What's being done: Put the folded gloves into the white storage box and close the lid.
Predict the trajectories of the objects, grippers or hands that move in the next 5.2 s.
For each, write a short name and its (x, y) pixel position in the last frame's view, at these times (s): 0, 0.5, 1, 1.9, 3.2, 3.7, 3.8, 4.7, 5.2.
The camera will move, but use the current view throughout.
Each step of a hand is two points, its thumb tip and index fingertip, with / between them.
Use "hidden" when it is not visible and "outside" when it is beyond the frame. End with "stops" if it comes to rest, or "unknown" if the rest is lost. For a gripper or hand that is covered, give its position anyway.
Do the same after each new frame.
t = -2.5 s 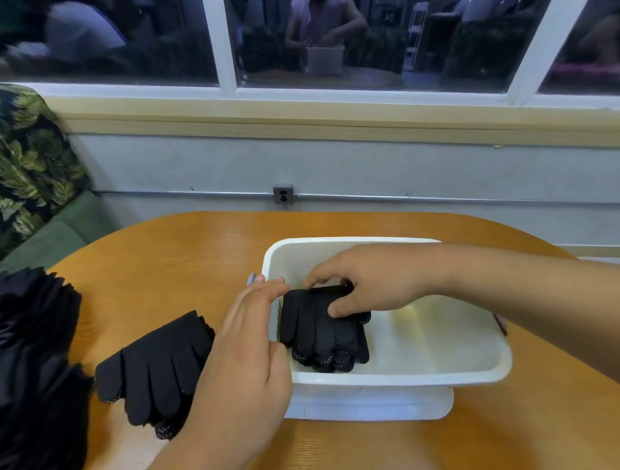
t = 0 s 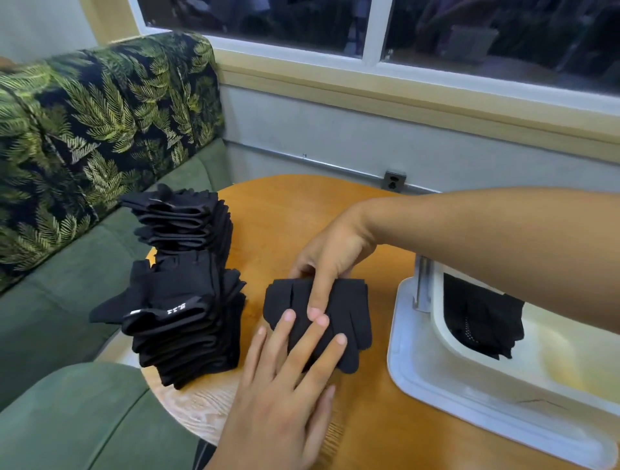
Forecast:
folded black dotted gloves: (320, 318) (488, 241) (521, 288) (475, 300) (475, 268) stops
stack of black fingerless gloves: (179, 315) (179, 315) (179, 315) (179, 315) (179, 315) (187, 331) (198, 330) (272, 290) outside
left hand: (329, 390)/(339, 337) (483, 332)/(526, 267) (561, 349)/(557, 290) (470, 308)/(472, 262) (232, 283)/(228, 229) (149, 274)/(158, 250) (184, 295)/(181, 264) (295, 380)/(279, 276) outside

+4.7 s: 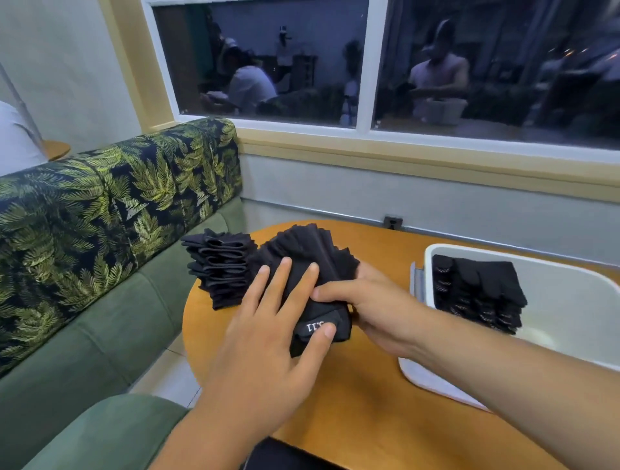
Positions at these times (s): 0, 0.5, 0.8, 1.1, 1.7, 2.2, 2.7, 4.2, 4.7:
stack of black fingerless gloves: (308, 283) outside outside outside outside (608, 326) outside stops
stack of black fingerless gloves: (221, 266) (221, 266) (221, 266) (221, 266) (221, 266) (221, 266) (221, 266) (233, 274) (228, 269)
left hand: (332, 327)/(318, 262) outside outside outside (577, 304)/(580, 297) (497, 290)/(508, 286) (504, 283)/(511, 269) (239, 267)/(235, 251) (239, 267)/(228, 239)
right hand: (316, 299)/(307, 272) outside/(618, 225) outside/(599, 252) (612, 242)/(566, 276) (603, 305)/(565, 284) (543, 359)/(507, 303) (555, 315)/(516, 261) (229, 252)/(238, 267) (217, 235)/(216, 250)

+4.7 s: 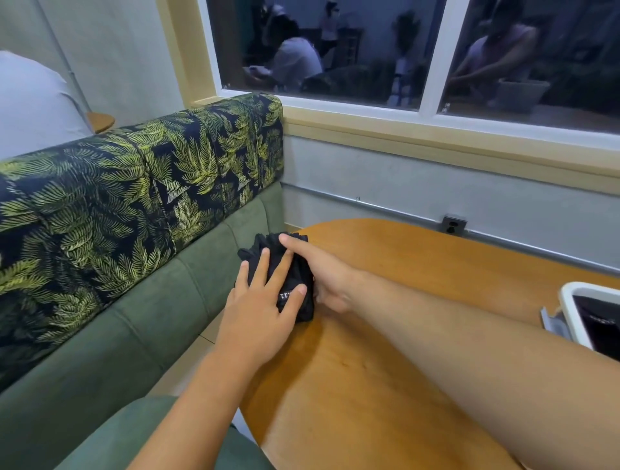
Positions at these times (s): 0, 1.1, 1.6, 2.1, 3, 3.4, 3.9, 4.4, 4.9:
stack of black fingerless gloves: (281, 276) outside outside outside outside outside outside stops
white storage box: (591, 322) (591, 322) (591, 322) (591, 322) (591, 322) (591, 322) (591, 322) outside outside
left hand: (301, 283)/(288, 245) outside outside outside outside outside outside (619, 328)/(597, 294) (612, 288)/outside
right hand: (276, 240)/(271, 256) outside outside outside outside outside outside outside outside

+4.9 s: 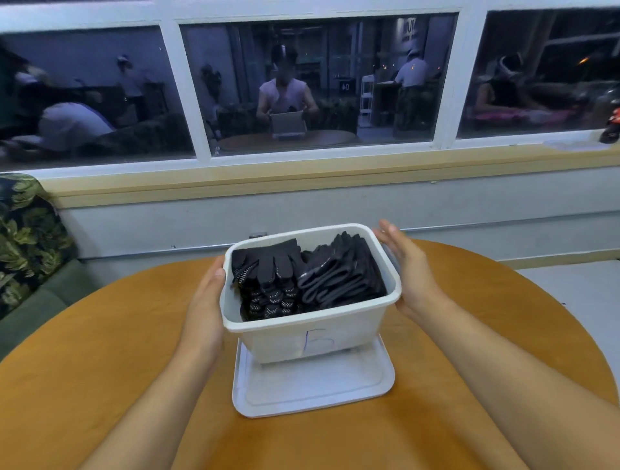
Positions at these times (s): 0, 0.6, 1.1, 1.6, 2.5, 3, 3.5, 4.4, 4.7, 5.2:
white storage box: (310, 296) (293, 241) (292, 259) stops
white box lid: (314, 373) (314, 373) (314, 373) (307, 350) (284, 185) (291, 226) (293, 236) (291, 238) (290, 237) (296, 237)
left hand: (225, 271)/(242, 254) (234, 223)/(248, 217) (219, 249)/(233, 247) (229, 330)/(235, 349) (215, 185)/(226, 186) (215, 216)/(227, 228) (279, 223)/(277, 219) (199, 224)/(221, 230) (235, 216)/(239, 218) (290, 225)/(287, 221)
right hand: (385, 232)/(368, 233) (351, 203)/(340, 204) (366, 223)/(353, 228) (370, 301)/(369, 314) (353, 191)/(339, 172) (370, 216)/(350, 202) (292, 220)/(290, 215) (285, 230)/(289, 216) (284, 228)/(288, 216) (351, 208)/(344, 200)

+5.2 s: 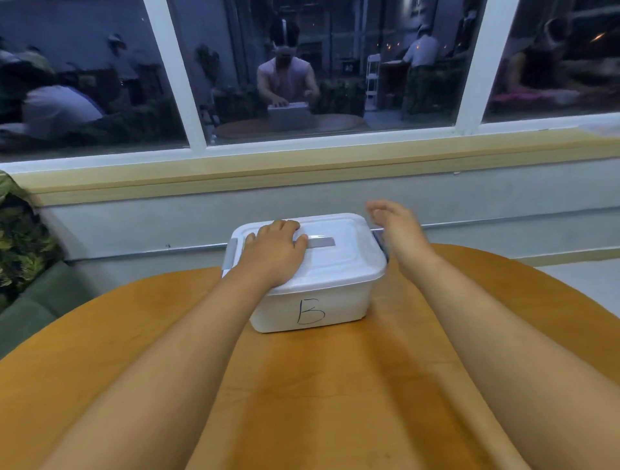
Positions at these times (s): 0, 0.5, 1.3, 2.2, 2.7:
white storage box: (310, 296) (310, 296) (289, 375) (90, 389) (75, 364)
white box lid: (307, 248) (307, 249) (286, 293) (105, 303) (90, 289)
left hand: (300, 235)/(296, 228) (302, 235)/(298, 230) (285, 276)/(257, 277) (121, 303)/(119, 280) (101, 287)/(106, 271)
right hand: (377, 214)/(367, 204) (383, 195)/(359, 205) (337, 282)/(324, 276) (148, 300)/(146, 297) (128, 284)/(131, 276)

